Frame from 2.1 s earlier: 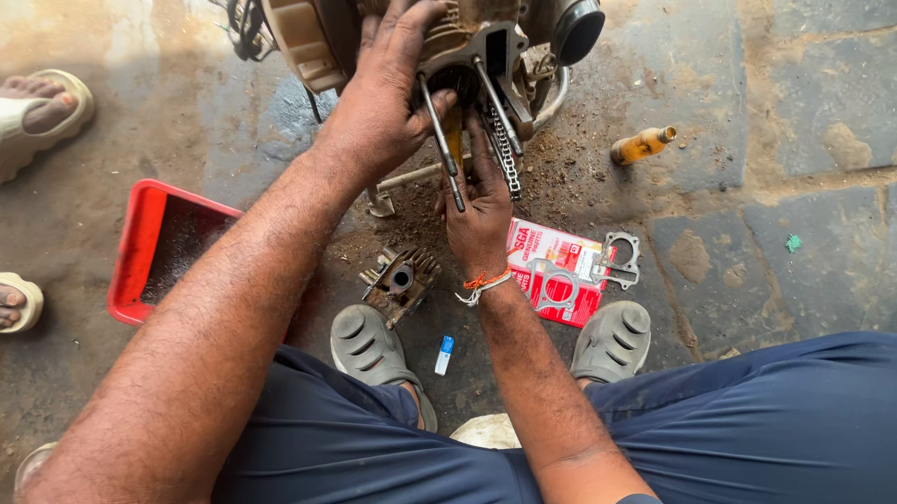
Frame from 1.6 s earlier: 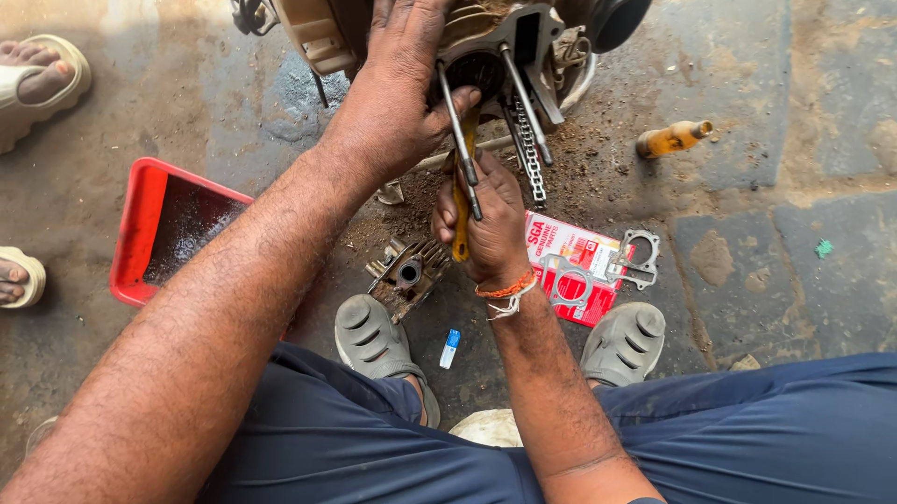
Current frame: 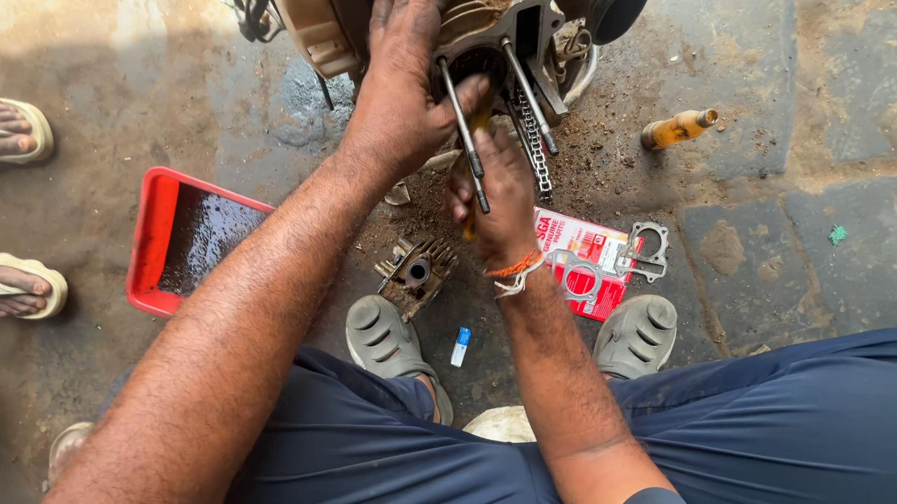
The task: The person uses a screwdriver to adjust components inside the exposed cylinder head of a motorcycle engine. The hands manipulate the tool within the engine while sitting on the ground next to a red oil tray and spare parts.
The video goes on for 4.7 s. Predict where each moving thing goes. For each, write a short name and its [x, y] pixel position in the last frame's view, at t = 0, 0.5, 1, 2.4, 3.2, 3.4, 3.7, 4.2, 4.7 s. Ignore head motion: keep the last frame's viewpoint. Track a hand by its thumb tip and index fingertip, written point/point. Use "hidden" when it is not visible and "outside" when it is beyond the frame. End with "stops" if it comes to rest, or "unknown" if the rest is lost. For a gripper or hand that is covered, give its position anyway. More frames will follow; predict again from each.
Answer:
yellow-handled blade tool: [472, 157] [470, 163] [469, 154] [472, 151] [472, 143] [476, 137] [484, 117] [524, 166] [537, 162]
left hand: [480, 80]/outside [473, 92]/outside [479, 75]/outside [483, 85]/outside [487, 70]/outside [490, 70]/outside [485, 71]/outside [441, 80]/outside [429, 65]/outside
right hand: [483, 130]/[466, 141] [480, 139]/[461, 155] [474, 122]/[455, 140] [475, 131]/[458, 145] [477, 121]/[459, 129] [480, 123]/[464, 135] [483, 131]/[466, 137] [509, 165]/[516, 137] [531, 177]/[531, 162]

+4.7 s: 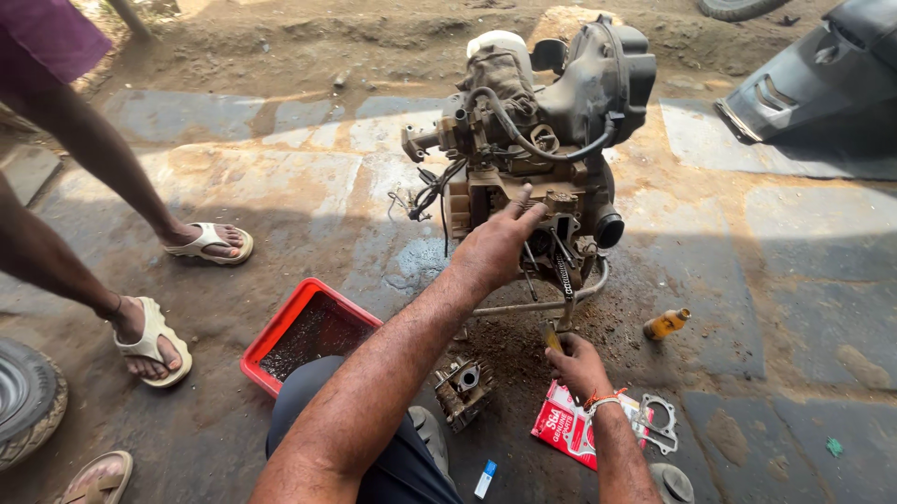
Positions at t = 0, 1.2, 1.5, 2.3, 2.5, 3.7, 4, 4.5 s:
yellow-handled blade tool: [554, 342] [520, 360] [529, 362] [544, 344] [541, 336] [536, 343] stops
left hand: [505, 250]/[546, 201] [515, 352]/[503, 347] [513, 338]/[501, 323] [534, 321]/[534, 327] [530, 313]/[530, 325] [536, 315]/[527, 337] stops
right hand: [548, 351]/[549, 343] [510, 365]/[502, 355] [528, 374]/[525, 363] [544, 348]/[543, 367] [540, 349]/[533, 369] [538, 348]/[534, 365] [534, 355]/[519, 368] [531, 352]/[513, 358]

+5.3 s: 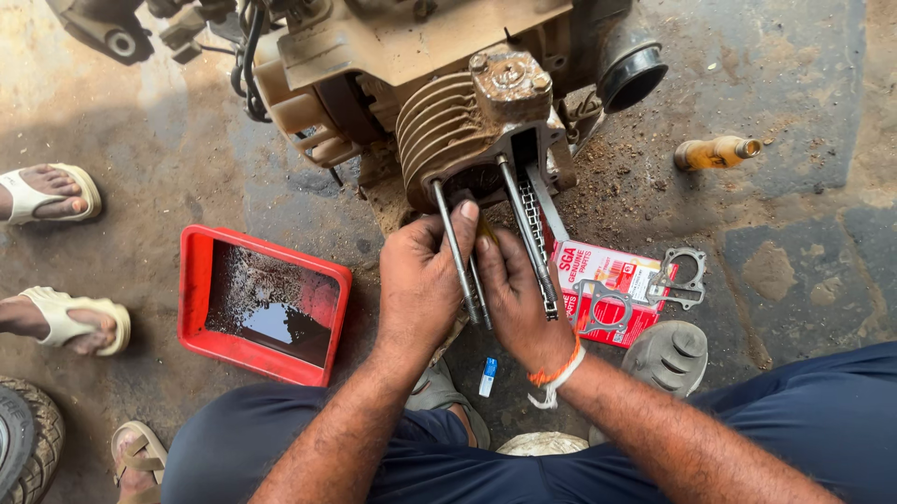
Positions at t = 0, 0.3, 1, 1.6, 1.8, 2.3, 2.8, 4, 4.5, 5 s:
left hand: [471, 210]/[476, 250] [472, 212]/[480, 257] [460, 209]/[471, 253] [466, 219]/[479, 246] [469, 219]/[481, 242] [468, 212]/[483, 246] [461, 204]/[475, 255] [470, 209]/[490, 241] [468, 213]/[495, 245] [470, 206]/[499, 232]
right hand: [483, 247]/[472, 245] [487, 243]/[477, 244] [480, 236]/[471, 238] [486, 257]/[467, 249] [487, 251]/[477, 268] [488, 249]/[479, 237] [483, 248]/[474, 247] [487, 240]/[469, 232] [487, 249]/[473, 233] [484, 240]/[466, 229]

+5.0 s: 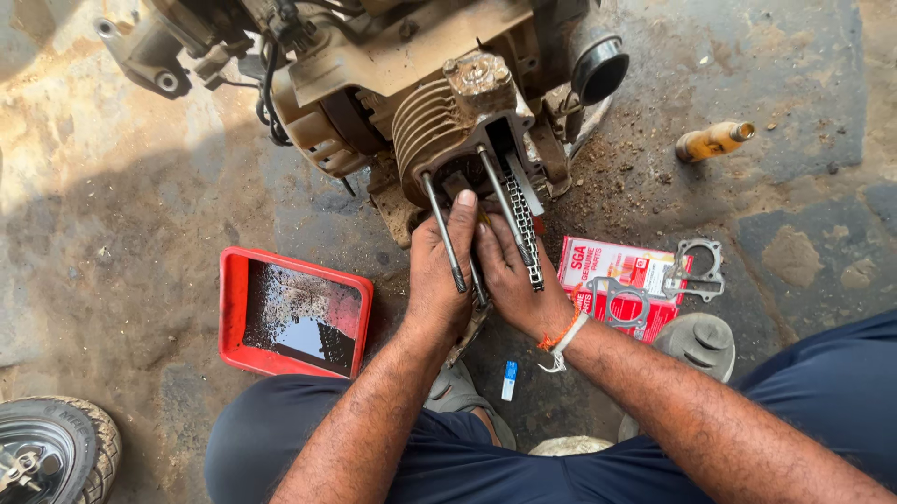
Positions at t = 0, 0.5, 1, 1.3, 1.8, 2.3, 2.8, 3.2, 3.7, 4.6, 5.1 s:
left hand: [463, 196]/[493, 221] [463, 204]/[494, 223] [459, 198]/[491, 226] [472, 203]/[449, 213] [475, 196]/[395, 120] [471, 196]/[395, 121] [472, 191]/[398, 127] [474, 192]/[394, 129] [478, 194]/[398, 134] stops
right hand: [481, 229]/[467, 223] [485, 237]/[471, 230] [481, 234]/[467, 233] [487, 236]/[475, 238] [485, 239]/[480, 247] [483, 240]/[475, 253] [476, 233]/[472, 229] [483, 231]/[472, 243] [486, 243]/[477, 232] [479, 236]/[459, 251] [477, 233]/[459, 249]

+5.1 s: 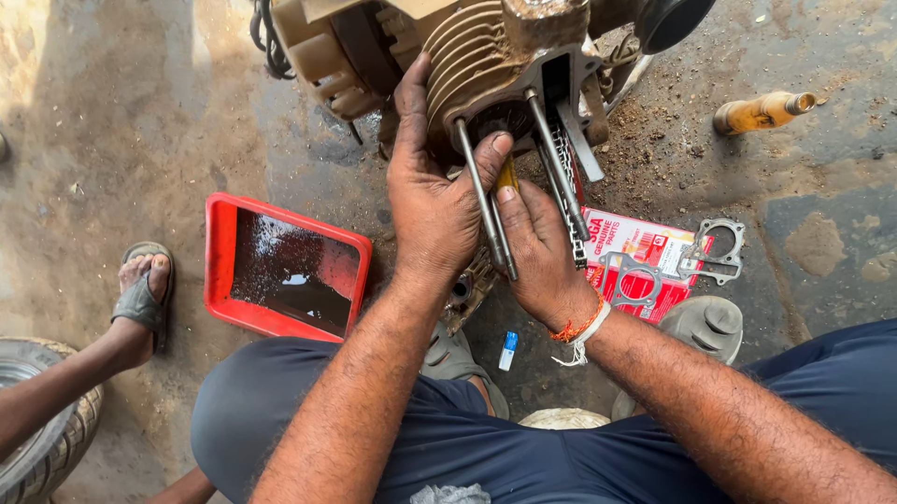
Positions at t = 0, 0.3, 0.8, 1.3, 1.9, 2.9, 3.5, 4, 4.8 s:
yellow-handled blade tool: [506, 176] [507, 179] [503, 170] [504, 170] [503, 160] [496, 155] [494, 163] [496, 165] [496, 146]
left hand: [508, 144]/[427, 66] [509, 147]/[425, 66] [503, 138]/[425, 63] [504, 145]/[422, 54] [502, 135]/[423, 43] [496, 129]/[418, 45] [496, 133]/[415, 50] [497, 130]/[419, 49] [500, 113]/[411, 29]
right hand: [505, 192]/[480, 209] [505, 198]/[484, 211] [506, 187]/[482, 197] [507, 188]/[489, 208] [500, 173]/[484, 207] [497, 167]/[482, 198] [493, 177]/[479, 206] [497, 180]/[489, 213] [495, 157]/[483, 190]

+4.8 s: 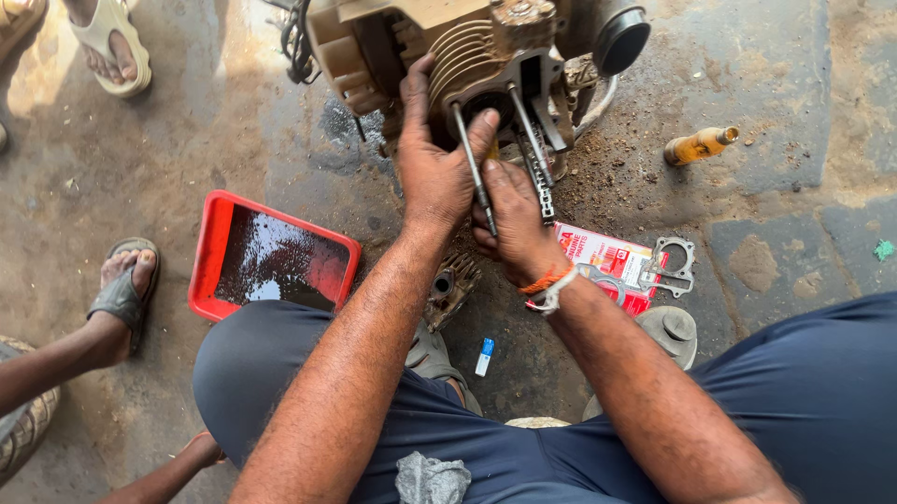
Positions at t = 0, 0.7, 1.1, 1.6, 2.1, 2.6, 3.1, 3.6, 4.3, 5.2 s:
yellow-handled blade tool: [492, 151] [491, 159] [492, 159] [495, 149] [505, 170] hidden hidden hidden hidden hidden
left hand: [497, 121]/[435, 56] [497, 129]/[438, 58] [500, 122]/[441, 58] [508, 113]/[451, 63] [519, 147]/[436, 55] [508, 146]/[435, 59] [513, 139]/[431, 41] [502, 145]/[422, 50] [498, 145]/[421, 50] [506, 144]/[425, 53]
right hand: [491, 160]/[480, 187] [490, 169]/[481, 195] [491, 166]/[476, 191] [496, 157]/[476, 183] [513, 170]/[485, 185] [502, 180]/[489, 164] [499, 170]/[485, 156] [486, 171]/[476, 157] [490, 166]/[475, 157] [482, 175]/[478, 150]

